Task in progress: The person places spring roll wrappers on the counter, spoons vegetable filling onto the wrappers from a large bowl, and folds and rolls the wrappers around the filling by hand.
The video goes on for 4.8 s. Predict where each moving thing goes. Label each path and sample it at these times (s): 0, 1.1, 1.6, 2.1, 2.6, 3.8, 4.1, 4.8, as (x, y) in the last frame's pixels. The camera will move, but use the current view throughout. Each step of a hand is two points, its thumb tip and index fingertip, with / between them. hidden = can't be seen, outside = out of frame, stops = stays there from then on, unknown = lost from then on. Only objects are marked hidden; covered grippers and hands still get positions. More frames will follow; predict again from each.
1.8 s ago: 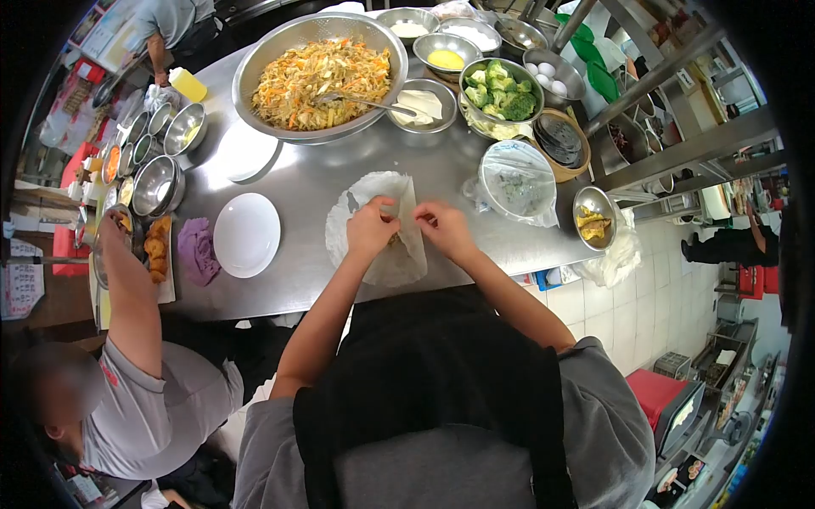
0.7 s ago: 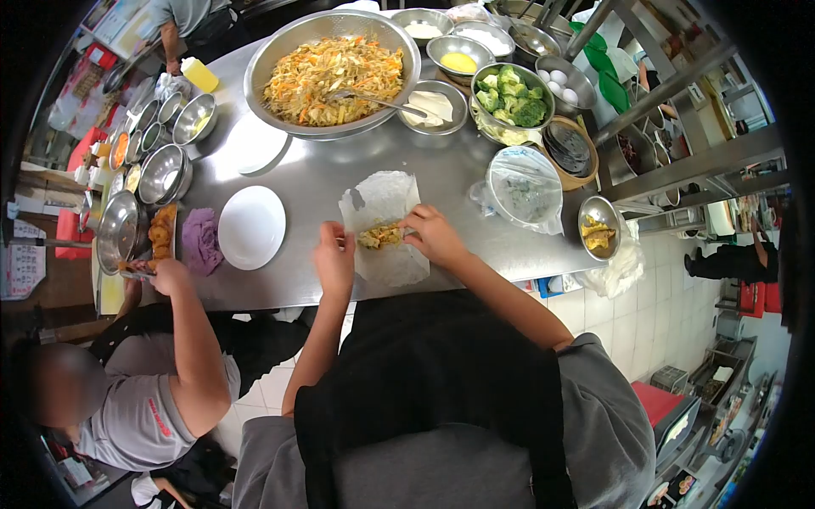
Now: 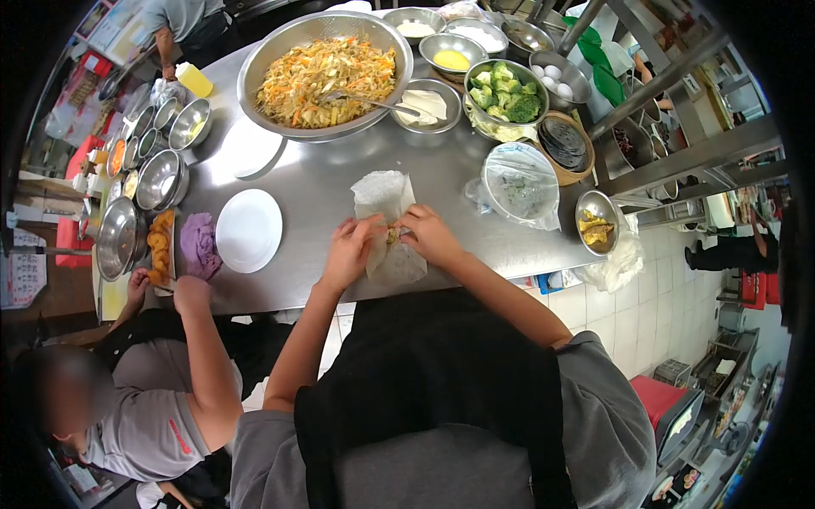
left hand: (372, 238)/(379, 215) (375, 252)/(371, 217) (381, 252)/(381, 216) (384, 248)/(383, 213) (383, 254)/(381, 217) (368, 258)/(367, 251) (371, 262)/(369, 253) (368, 264)/(373, 252)
right hand: (403, 239)/(398, 229) (403, 244)/(396, 225) (397, 250)/(389, 225) (394, 245)/(388, 223) (395, 242)/(390, 221) (423, 275)/(412, 246) (425, 259)/(413, 244) (422, 255)/(414, 244)

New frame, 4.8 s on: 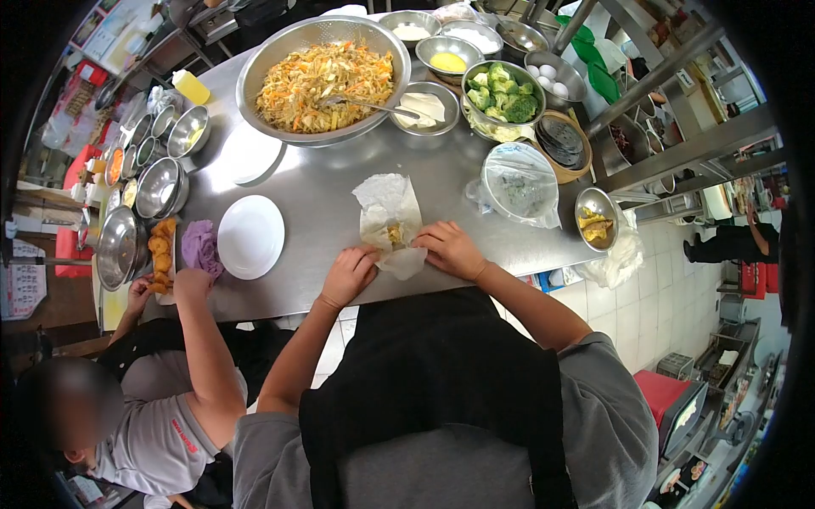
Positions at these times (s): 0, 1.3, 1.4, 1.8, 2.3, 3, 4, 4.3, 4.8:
left hand: (372, 268)/(376, 255) (379, 250)/(377, 242) (377, 240)/(371, 234) (373, 224)/(367, 226) (374, 221)/(365, 221) (393, 244)/(396, 223) (399, 245)/(401, 218) stops
right hand: (425, 257)/(417, 246) (413, 243)/(411, 234) (412, 237)/(413, 228) (411, 221)/(414, 215) (406, 217)/(413, 210) (404, 217)/(411, 210) (400, 203)/(399, 201) (413, 214)/(411, 201) (408, 241)/(406, 218)

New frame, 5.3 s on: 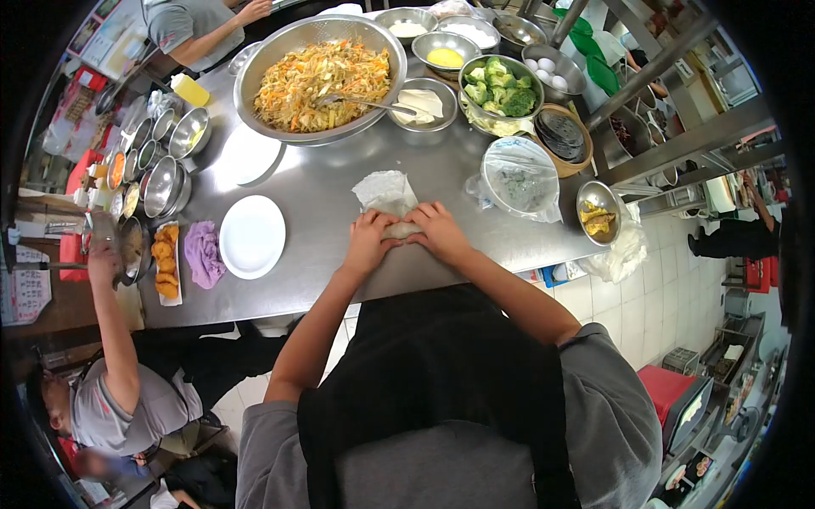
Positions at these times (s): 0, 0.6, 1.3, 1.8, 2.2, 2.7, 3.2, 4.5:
left hand: (399, 244)/(396, 220) (386, 251)/(385, 224) (383, 250)/(383, 222) (381, 242)/(378, 224) (396, 241)/(398, 218) (391, 230)/(397, 212) (392, 230)/(396, 208) (385, 228)/(384, 202)
right hand: (409, 242)/(407, 220) (403, 247)/(398, 223) (406, 245)/(401, 223) (414, 236)/(409, 219) (413, 233)/(406, 215) (415, 233)/(404, 213) (411, 219)/(404, 208) (405, 222)/(397, 204)

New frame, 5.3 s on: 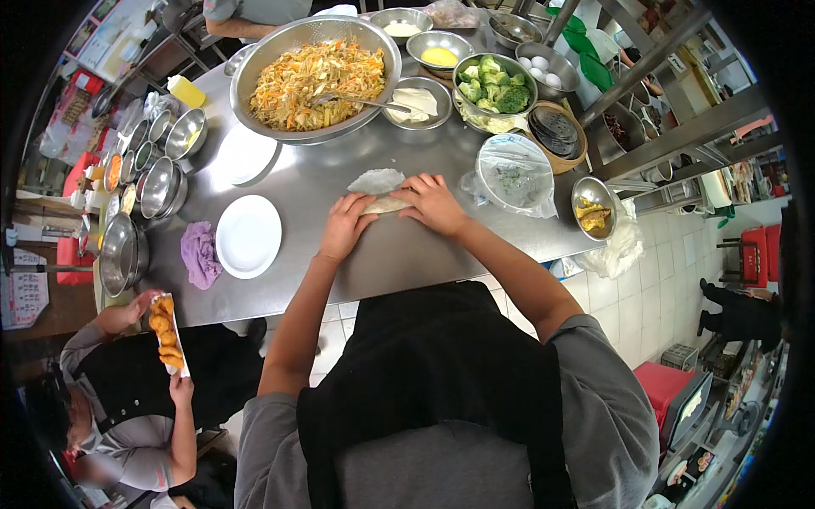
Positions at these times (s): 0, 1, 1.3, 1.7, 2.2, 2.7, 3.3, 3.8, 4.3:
spring roll wrapper with vegetable filling: (382, 199) (389, 215) (386, 214) (386, 212) (384, 211) (378, 213) (376, 212) (388, 211) (395, 211)
left hand: (376, 218)/(373, 198) (380, 234)/(381, 213) (380, 232)/(381, 211) (380, 228)/(380, 207) (377, 227)/(378, 203) (373, 231)/(367, 207) (367, 230)/(363, 209) (383, 228)/(382, 203) (394, 223)/(391, 202)
right hand: (403, 215)/(394, 196) (406, 231)/(395, 211) (403, 231)/(390, 213) (402, 223)/(390, 207) (398, 223)/(385, 203) (395, 226)/(385, 204) (391, 224)/(383, 205) (400, 223)/(393, 201) (402, 222)/(397, 201)

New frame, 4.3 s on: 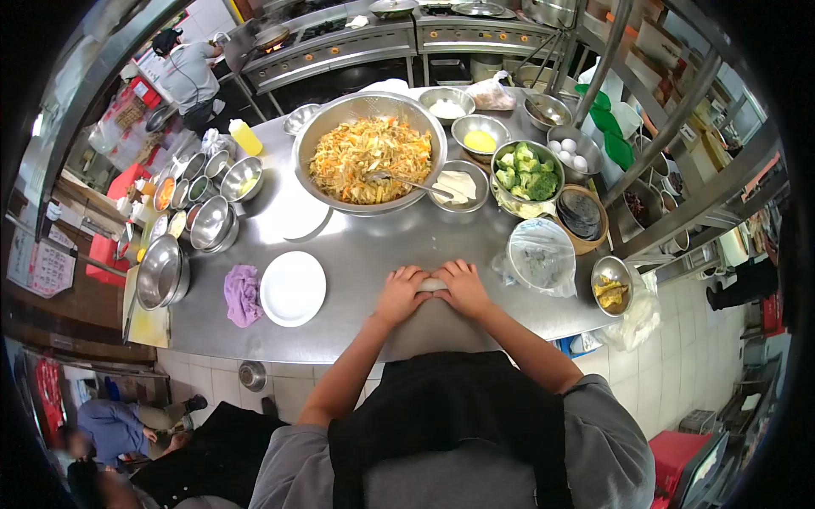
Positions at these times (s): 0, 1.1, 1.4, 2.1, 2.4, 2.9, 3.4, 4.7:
left hand: (430, 296)/(429, 277) (421, 296)/(420, 275) (420, 300)/(417, 273) (436, 296)/(434, 275) (436, 298)/(435, 275) (411, 302)/(410, 276) (403, 270)/(397, 265) (414, 300)/(411, 277)

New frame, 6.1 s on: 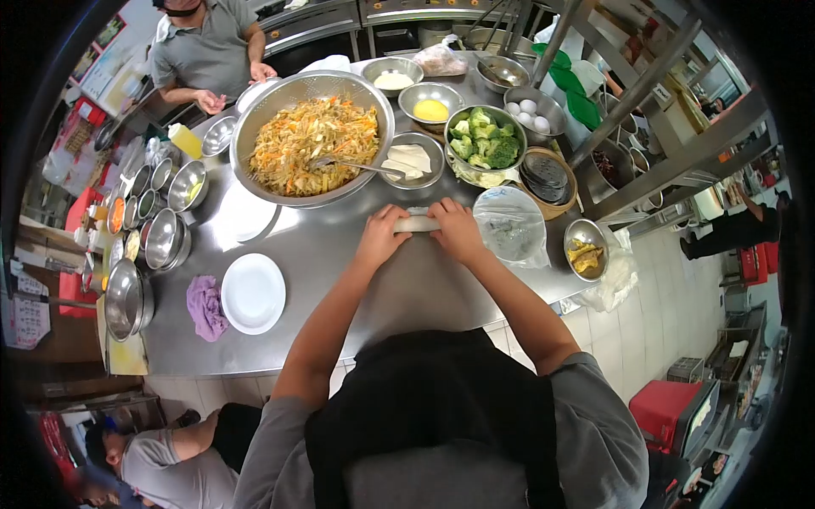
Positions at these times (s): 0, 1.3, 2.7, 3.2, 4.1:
empty white spring roll wrapper: hidden hidden (658, 268) (665, 263) (457, 296)
left hand: (410, 237)/(406, 218) (419, 246)/(412, 222) (537, 255)/(546, 241) (495, 273)/(504, 258) (436, 307)/(439, 287)
right hand: (435, 237)/(432, 218) (567, 315)/(572, 308) (673, 267)/(670, 265) (691, 251)/(687, 247) (495, 265)/(479, 238)

